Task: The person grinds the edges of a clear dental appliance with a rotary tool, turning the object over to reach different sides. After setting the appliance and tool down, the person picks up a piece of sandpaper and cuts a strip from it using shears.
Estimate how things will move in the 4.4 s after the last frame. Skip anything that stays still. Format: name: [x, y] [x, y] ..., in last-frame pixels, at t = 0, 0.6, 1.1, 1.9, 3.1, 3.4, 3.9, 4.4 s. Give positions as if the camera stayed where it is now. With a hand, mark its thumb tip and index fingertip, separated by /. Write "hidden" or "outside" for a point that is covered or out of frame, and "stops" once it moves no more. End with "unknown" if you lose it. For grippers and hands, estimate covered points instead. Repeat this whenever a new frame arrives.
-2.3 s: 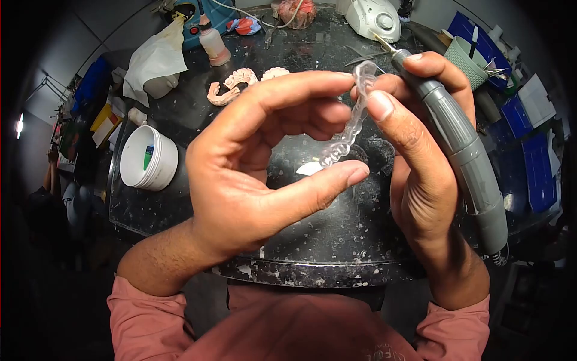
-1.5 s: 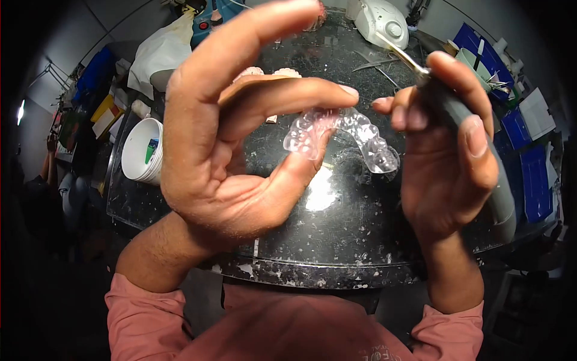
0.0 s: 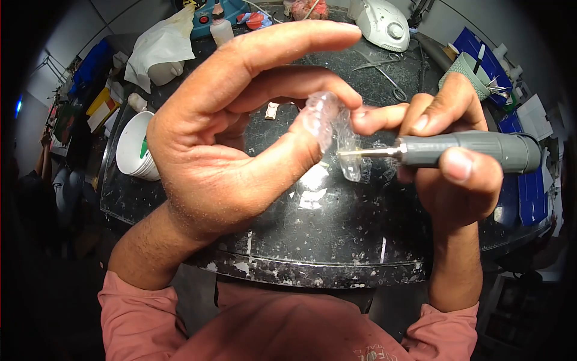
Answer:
clear dental appliance: [335, 131] [344, 94] [323, 63] [330, 78] [308, 98] [306, 98] [307, 103] [306, 82]
gray rotary tool handpiece: [455, 151] [461, 168] [477, 175] [450, 197] [437, 217] stops
left hand: [325, 123]/[318, 23] [321, 100]/[303, 20] [328, 106]/[329, 88] [332, 130]/[321, 98] [329, 134]/[323, 78] [329, 134]/[320, 77] [324, 142]/[316, 107] [331, 125]/[322, 79]
right hand: [471, 157]/[427, 116] [378, 141]/[441, 95] [450, 145]/[450, 64] [411, 185]/[442, 126] [377, 198]/[424, 135] [371, 202]/[421, 140] [370, 204]/[419, 141] [367, 192]/[421, 135]

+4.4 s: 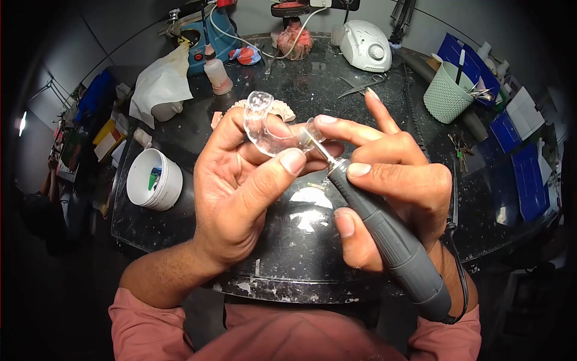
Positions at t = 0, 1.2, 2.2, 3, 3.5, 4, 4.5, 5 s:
clear dental appliance: [273, 134] [299, 148] [332, 158] [328, 151] [317, 135] [311, 139] stops
gray rotary tool handpiece: [388, 233] [376, 243] [406, 202] [416, 218] [371, 232] [370, 241] [375, 240] [376, 243]
left hand: [294, 167]/[287, 128] [301, 172]/[274, 159] [320, 206]/[318, 181] [304, 154]/[296, 137] [294, 163]/[278, 148] [302, 161]/[279, 157] [299, 161]/[281, 154] [299, 159]/[281, 151]
right hand: [331, 217]/[366, 168] [325, 222]/[359, 186] [333, 171]/[374, 135] [363, 211]/[388, 131] [324, 208]/[340, 164] [317, 222]/[333, 179] [318, 224]/[339, 175] [326, 230]/[345, 181]

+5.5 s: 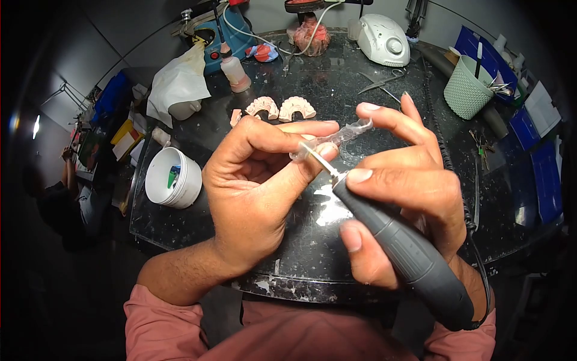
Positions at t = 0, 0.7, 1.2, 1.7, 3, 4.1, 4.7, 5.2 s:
clear dental appliance: [335, 138] [313, 145] [325, 148] [336, 158] [343, 115] [350, 115] stops
gray rotary tool handpiece: [401, 245] [416, 221] [417, 235] [443, 178] [421, 198] [419, 205] [420, 209] [426, 208]
left hand: [321, 157]/[303, 149] [308, 156]/[291, 135] [307, 157]/[290, 140] [318, 164]/[298, 143] [297, 126]/[333, 106] [301, 136]/[337, 105] [307, 141]/[338, 103] [314, 144]/[335, 100]
right hand: [344, 231]/[363, 182] [357, 224]/[380, 162] [358, 236]/[378, 182] [385, 141]/[381, 111] [371, 172]/[398, 129] [367, 185]/[389, 144] [365, 191]/[383, 150] [372, 189]/[392, 144]

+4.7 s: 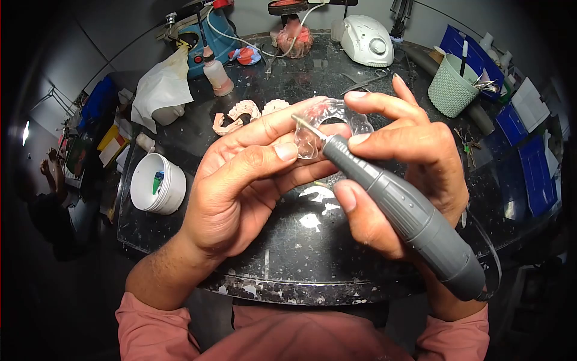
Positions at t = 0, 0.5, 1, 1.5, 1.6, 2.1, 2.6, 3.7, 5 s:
clear dental appliance: [330, 117] [329, 114] [330, 114] [333, 117] [332, 121] [333, 133] [331, 133] [326, 132] [318, 144]
gray rotary tool handpiece: [401, 209] [408, 208] [410, 204] [404, 214] [407, 211] [407, 218] [404, 218] [403, 216] [404, 221]
left hand: [283, 143]/[317, 104] [291, 146]/[314, 101] [291, 148]/[311, 99] [302, 162]/[312, 98] [304, 164]/[311, 98] [308, 173]/[312, 103] [304, 169]/[307, 105] [310, 174]/[305, 96] [318, 191]/[305, 100]
right hand: [345, 192]/[360, 150] [352, 191]/[370, 144] [347, 191]/[372, 144] [352, 184]/[380, 140] [350, 185]/[377, 142] [351, 187]/[382, 146] [352, 184]/[385, 146] [352, 182]/[388, 142] [348, 199]/[394, 150]

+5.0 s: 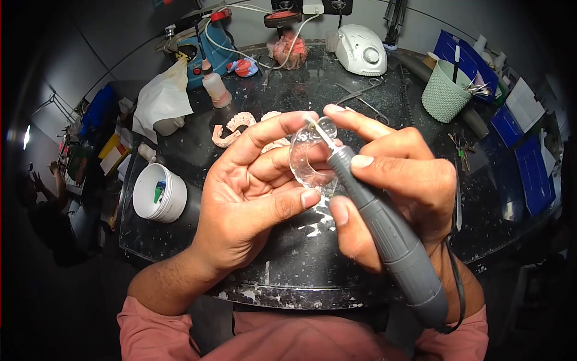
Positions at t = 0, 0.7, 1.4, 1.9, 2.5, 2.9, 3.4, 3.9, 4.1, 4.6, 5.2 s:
clear dental appliance: [309, 155] [333, 169] [333, 174] [341, 168] [313, 153] [328, 162] [323, 155] [324, 161] [325, 164] [324, 164] [307, 119]
gray rotary tool handpiece: [386, 226] [429, 186] [410, 199] [426, 211] [366, 236] [365, 240] [374, 245] [366, 251] [366, 250] [382, 246] [385, 229]
left hand: [309, 199]/[297, 114] [302, 167]/[330, 147] [318, 187]/[338, 165] [298, 168]/[318, 142] [286, 164]/[306, 135] [293, 175]/[305, 139] [293, 185]/[293, 147] [290, 187]/[290, 148] [290, 186]/[293, 145] [295, 182]/[290, 132] [288, 175]/[274, 143]
right hand: [335, 206]/[373, 161] [359, 150]/[381, 109] [344, 163]/[365, 130] [373, 203]/[381, 117] [323, 211]/[341, 186] [320, 218]/[342, 189] [321, 226]/[361, 192] [315, 235]/[346, 198] [319, 231]/[348, 197] [330, 240]/[362, 186] [333, 214]/[363, 161]

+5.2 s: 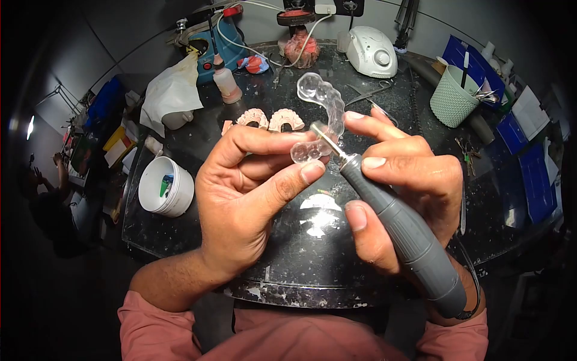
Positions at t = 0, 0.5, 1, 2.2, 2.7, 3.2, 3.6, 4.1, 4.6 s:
clear dental appliance: [326, 117] [325, 122] [317, 122] [341, 127] [321, 156] [322, 159] [334, 156] [302, 174] [297, 173]
gray rotary tool handpiece: [401, 227] [405, 233] [385, 246] [433, 188] [427, 191] [419, 196] [430, 183] [427, 200] [363, 252]
left hand: [305, 172]/[293, 139] [303, 176]/[293, 146] [305, 180]/[295, 150] [322, 184]/[316, 156] [325, 180]/[335, 162] [301, 161]/[313, 147] [298, 147]/[317, 125] [321, 184]/[316, 144] [312, 180]/[308, 145]
right hand: [350, 212]/[383, 162] [354, 222]/[386, 173] [335, 232]/[370, 188] [379, 153]/[397, 111] [357, 177]/[380, 125] [347, 184]/[369, 134] [367, 158]/[379, 117] [378, 157]/[375, 117] [314, 239]/[342, 202]

